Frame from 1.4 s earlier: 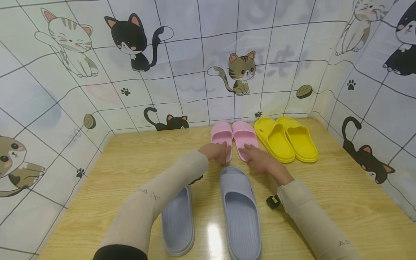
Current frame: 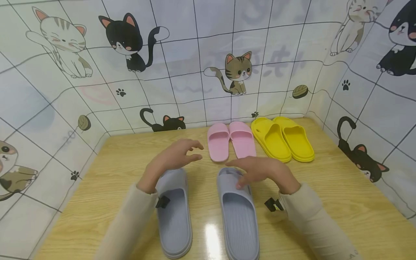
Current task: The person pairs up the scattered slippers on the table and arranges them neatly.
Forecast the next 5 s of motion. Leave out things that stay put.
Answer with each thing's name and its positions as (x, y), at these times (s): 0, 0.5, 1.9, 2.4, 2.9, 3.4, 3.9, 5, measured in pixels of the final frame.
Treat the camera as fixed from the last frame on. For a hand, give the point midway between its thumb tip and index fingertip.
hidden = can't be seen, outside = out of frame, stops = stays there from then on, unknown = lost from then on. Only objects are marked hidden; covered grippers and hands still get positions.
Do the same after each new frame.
grey slide slipper: (174, 209) (174, 209) (169, 202) (168, 195) (168, 191) (169, 185) (170, 180) (172, 179)
grey slide slipper: (239, 212) (239, 212) (216, 203) (207, 194) (201, 185) (198, 177) (199, 173) (199, 173)
left hand: (205, 154) (188, 171) (179, 176) (177, 172) (176, 168) (176, 164) (176, 159) (183, 176)
right hand: (234, 176) (230, 182) (209, 181) (202, 172) (197, 166) (195, 159) (197, 156) (195, 184)

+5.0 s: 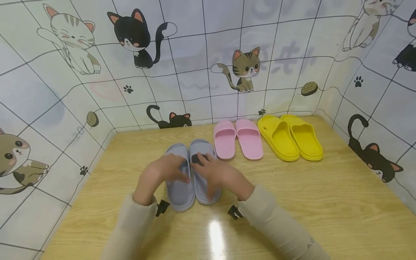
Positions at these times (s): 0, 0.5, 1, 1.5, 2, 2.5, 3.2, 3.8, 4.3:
grey slide slipper: (179, 176) (179, 173) (178, 168) (178, 162) (178, 159) (178, 157) (179, 152) stops
grey slide slipper: (205, 170) (203, 166) (202, 160) (202, 157) (201, 153) (202, 151) (202, 149) stops
left hand: (189, 173) (188, 170) (187, 169) (188, 167) (189, 166) (189, 165) (189, 160) (187, 164) (187, 165)
right hand: (201, 181) (198, 179) (200, 171) unknown

